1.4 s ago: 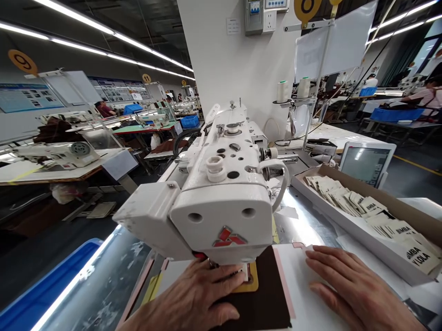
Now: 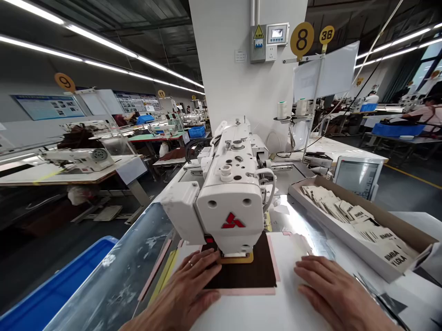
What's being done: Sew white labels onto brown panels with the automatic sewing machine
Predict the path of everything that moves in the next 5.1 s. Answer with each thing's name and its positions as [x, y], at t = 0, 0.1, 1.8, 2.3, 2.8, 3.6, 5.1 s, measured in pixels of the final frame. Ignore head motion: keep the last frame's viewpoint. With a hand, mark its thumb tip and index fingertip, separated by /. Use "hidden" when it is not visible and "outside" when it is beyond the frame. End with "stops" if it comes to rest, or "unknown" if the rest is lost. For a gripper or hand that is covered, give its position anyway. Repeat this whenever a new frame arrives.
brown fabric panel: [240, 265] [243, 271] hidden [185, 245] stops
right hand: [301, 286]/[292, 272] [297, 293]/[285, 280] outside [392, 325]/outside [274, 315]/[273, 308] [271, 313]/[258, 293] [266, 318]/[258, 283]

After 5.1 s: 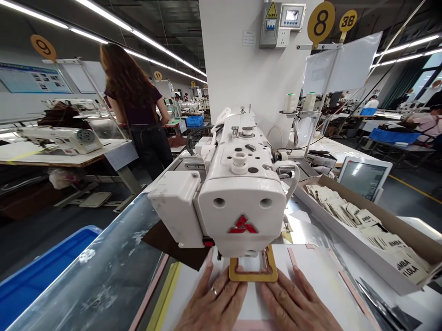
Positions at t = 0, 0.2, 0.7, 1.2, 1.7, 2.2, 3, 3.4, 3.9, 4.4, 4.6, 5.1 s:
brown fabric panel: hidden hidden hidden hidden hidden hidden hidden outside hidden outside outside [252, 330]
left hand: outside/[251, 284] outside/[250, 283] outside/[247, 281] outside/[253, 281] [246, 320]/[252, 278] [248, 324]/[249, 279] unknown
right hand: [267, 330]/[258, 290] [262, 326]/[254, 290] [264, 318]/[254, 292] [261, 322]/[252, 288] [261, 316]/[253, 282] [260, 311]/[249, 278] outside outside unknown

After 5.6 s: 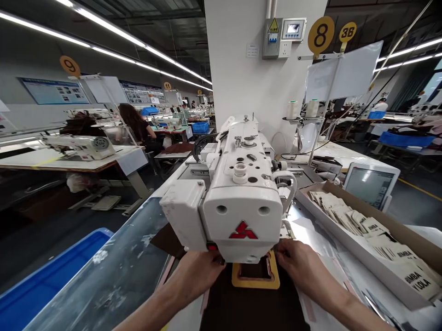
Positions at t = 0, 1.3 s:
right hand: [280, 258]/[281, 266] [291, 330]/[281, 292]

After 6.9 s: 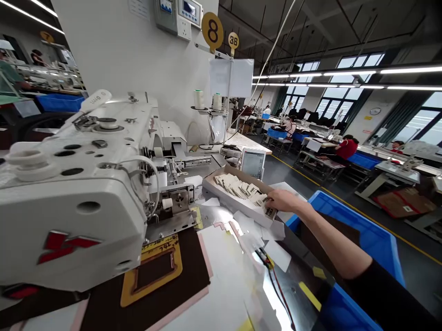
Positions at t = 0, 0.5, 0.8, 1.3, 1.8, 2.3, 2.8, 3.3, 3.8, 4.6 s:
brown fabric panel: [148, 287] [148, 287] [148, 287] [148, 287] [152, 308] [163, 307] [147, 312] [145, 314] [141, 321] [138, 323]
white printed label: hidden [262, 208] [260, 201] [151, 328] [155, 280] [151, 282] [139, 289] [137, 289] [146, 285] [136, 290]
right hand: [263, 202]/[265, 198] [258, 209]/[260, 206] [262, 194]/[268, 203] [150, 304]/[171, 308] [164, 267]/[165, 269] [165, 263]/[167, 270] [145, 303]/[142, 292] [139, 314]/[143, 294] [138, 318]/[137, 300] outside/[128, 301]

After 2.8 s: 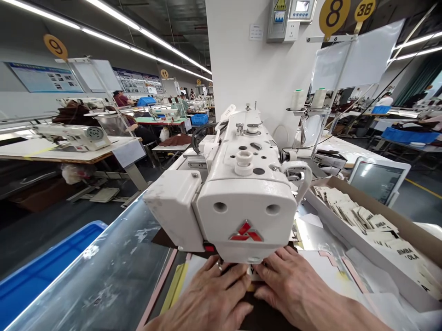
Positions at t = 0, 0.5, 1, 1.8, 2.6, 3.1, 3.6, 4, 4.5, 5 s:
brown fabric panel: [257, 296] [255, 296] [252, 300] [252, 301] [249, 299] [247, 300] [248, 302] [245, 287] [245, 279] [252, 276]
white printed label: [253, 270] [251, 269] [258, 270] [251, 270] [254, 271] [253, 272] [253, 273] [250, 265] [254, 261] [257, 256]
left hand: [251, 302]/[257, 284] [253, 309]/[257, 284] [233, 311]/[255, 284] [243, 314]/[258, 280] [223, 319]/[240, 284] [224, 320]/[239, 285] [221, 319]/[241, 290] [225, 298]/[241, 276] [222, 289]/[241, 269] [217, 289]/[238, 268]
right hand: [256, 286]/[253, 274] [252, 293]/[254, 276] [255, 299]/[250, 279] [256, 314]/[246, 276] [256, 317]/[250, 283] [256, 313]/[249, 278] [257, 316]/[248, 283] [258, 292]/[251, 273] [255, 286]/[253, 272] [279, 283]/[268, 264]

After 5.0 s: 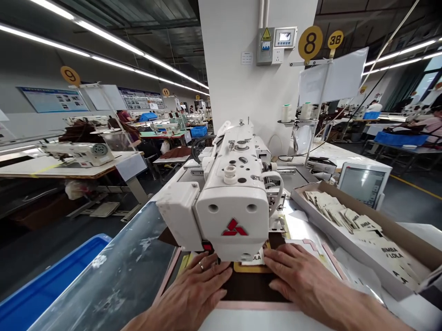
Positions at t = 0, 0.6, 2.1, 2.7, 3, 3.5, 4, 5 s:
brown fabric panel: [249, 278] [240, 297] [242, 296] [241, 300] [239, 299] [246, 295] [248, 295] [246, 276]
white printed label: [253, 258] [242, 268] [241, 272] [238, 272] [237, 271] [238, 273] [237, 274] hidden
left hand: [217, 291]/[236, 270] [230, 302]/[246, 276] [234, 310]/[246, 279] [233, 310]/[243, 285] [233, 306]/[242, 284] [229, 309]/[243, 278] [225, 313]/[243, 279] [228, 290]/[237, 274]
right hand: [272, 281]/[262, 265] [242, 323]/[239, 283] [252, 298]/[246, 275] [246, 311]/[240, 282] [246, 307]/[239, 280] [274, 319]/[265, 288] [316, 295]/[305, 270] [316, 297]/[307, 277]

